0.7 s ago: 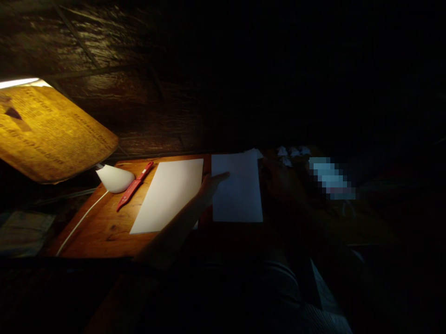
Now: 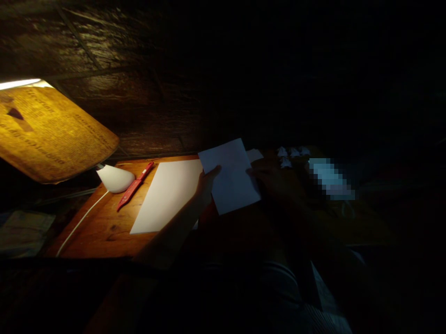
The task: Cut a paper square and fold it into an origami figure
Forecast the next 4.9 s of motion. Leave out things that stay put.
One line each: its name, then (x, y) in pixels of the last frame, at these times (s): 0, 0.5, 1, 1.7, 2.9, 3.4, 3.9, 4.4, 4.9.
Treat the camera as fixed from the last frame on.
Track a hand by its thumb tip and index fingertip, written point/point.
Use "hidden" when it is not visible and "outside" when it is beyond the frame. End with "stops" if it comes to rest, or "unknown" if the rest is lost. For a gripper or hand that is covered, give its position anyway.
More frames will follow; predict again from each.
white sheet of paper: (230, 176) (232, 179) (226, 173) (233, 174) (237, 192) stops
left hand: (223, 166)/(221, 166) (225, 168)/(220, 164) (218, 163)/(217, 166) (199, 160)/(199, 162) (237, 194)/(239, 177) (237, 193)/(238, 178) (237, 194)/(237, 179) (231, 196)/(237, 177) (233, 199)/(235, 180)
right hand: (247, 170)/(253, 179) (248, 168)/(253, 177) (244, 172)/(250, 180) (257, 168)/(253, 167) (246, 186)/(241, 178) (244, 186)/(241, 178) (243, 186)/(239, 178) (230, 192)/(235, 174) (231, 199)/(233, 177)

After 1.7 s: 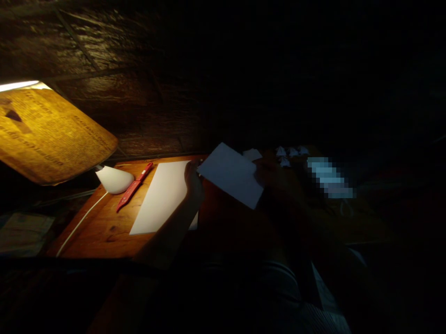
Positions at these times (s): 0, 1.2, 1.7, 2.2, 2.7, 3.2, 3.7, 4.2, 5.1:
white sheet of paper: (232, 174) (236, 192) (236, 193) (236, 193) (234, 193) (235, 195) stops
left hand: (198, 160)/(198, 162) (237, 193)/(238, 177) (237, 193)/(237, 178) (236, 193)/(236, 179) (230, 196)/(236, 177) (233, 199)/(234, 180) stops
right hand: (256, 168)/(252, 167) (246, 186)/(240, 178) (243, 185)/(240, 178) (242, 185)/(238, 178) (229, 192)/(235, 174) (231, 199)/(233, 177) (232, 202)/(233, 180) stops

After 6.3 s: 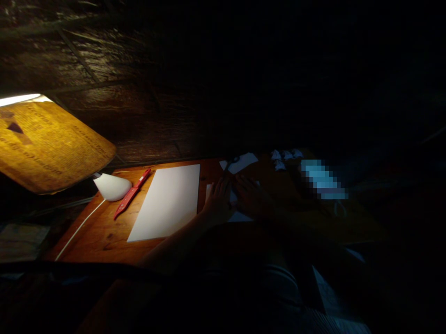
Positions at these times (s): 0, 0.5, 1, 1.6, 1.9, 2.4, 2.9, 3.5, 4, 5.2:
left hand: (232, 204)/(232, 182) (232, 203)/(232, 183) (235, 202)/(231, 183) (234, 204)/(234, 185) (234, 204)/(233, 185) (233, 203)/(229, 181) (234, 200)/(217, 184) (232, 200)/(215, 185) (237, 200)/(230, 183) (232, 201)/(233, 189)
right hand: (230, 204)/(233, 183) (231, 201)/(236, 182) (234, 197)/(245, 179) (234, 198)/(237, 183) (234, 198)/(237, 184) (233, 196)/(246, 186) (237, 192)/(250, 188) (237, 192)/(252, 187) (240, 191)/(253, 184) (233, 197)/(237, 188)

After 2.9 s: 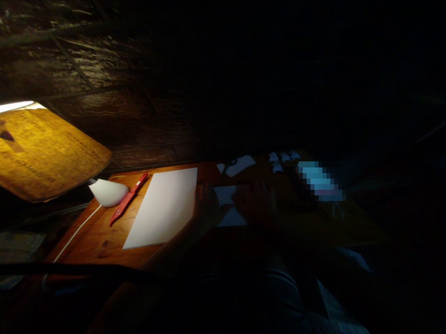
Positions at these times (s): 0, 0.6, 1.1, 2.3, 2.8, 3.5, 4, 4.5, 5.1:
left hand: (232, 204)/(214, 187) (230, 204)/(213, 188) (234, 203)/(227, 186) (229, 204)/(231, 192) (228, 198)/(226, 188) (216, 192)/(213, 192) (212, 192)/(210, 187) (215, 186)/(212, 183) (208, 180)/(204, 182)
right hand: (234, 195)/(247, 190) (235, 195)/(250, 189) (237, 194)/(251, 187) (230, 201)/(234, 191) (232, 199)/(234, 187) (248, 189)/(250, 189) (252, 188)/(250, 185) (254, 185)/(251, 183) (254, 181)/(254, 183)

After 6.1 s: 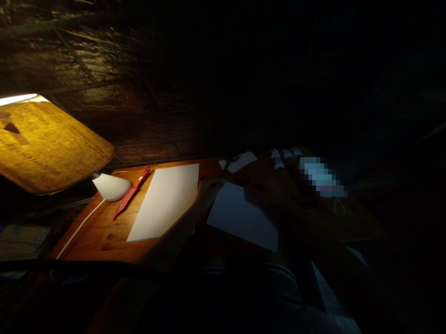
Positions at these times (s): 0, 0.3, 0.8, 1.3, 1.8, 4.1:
white sheet of paper: (244, 215) (243, 217) (230, 201) (229, 197) (232, 182) (215, 189)
left hand: (225, 182)/(227, 183) (227, 185)/(224, 186) (210, 175)/(204, 177) (205, 174)/(201, 177) (201, 164)/(205, 173) (196, 167)/(216, 175)
right hand: (248, 188)/(245, 190) (247, 190)/(245, 193) (253, 181)/(252, 184) (256, 177)/(254, 180) (262, 171)/(261, 175) (246, 176)/(225, 178)

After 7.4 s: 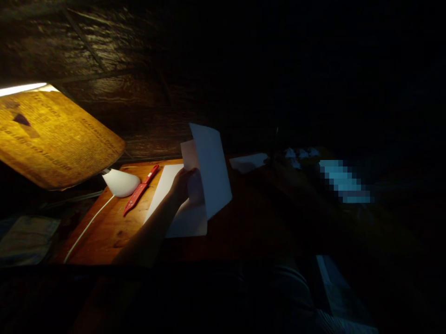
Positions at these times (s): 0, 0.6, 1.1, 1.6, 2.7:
white sheet of paper: (206, 176) (215, 173) (225, 178) (237, 186) (230, 172)
black-handled scissors: hidden (264, 157) (252, 162) (257, 163) hidden
left hand: (197, 169)/(195, 168) (210, 173)/(206, 167) (222, 181)/(219, 173) (230, 189)/(228, 184) (206, 180)/(205, 172)

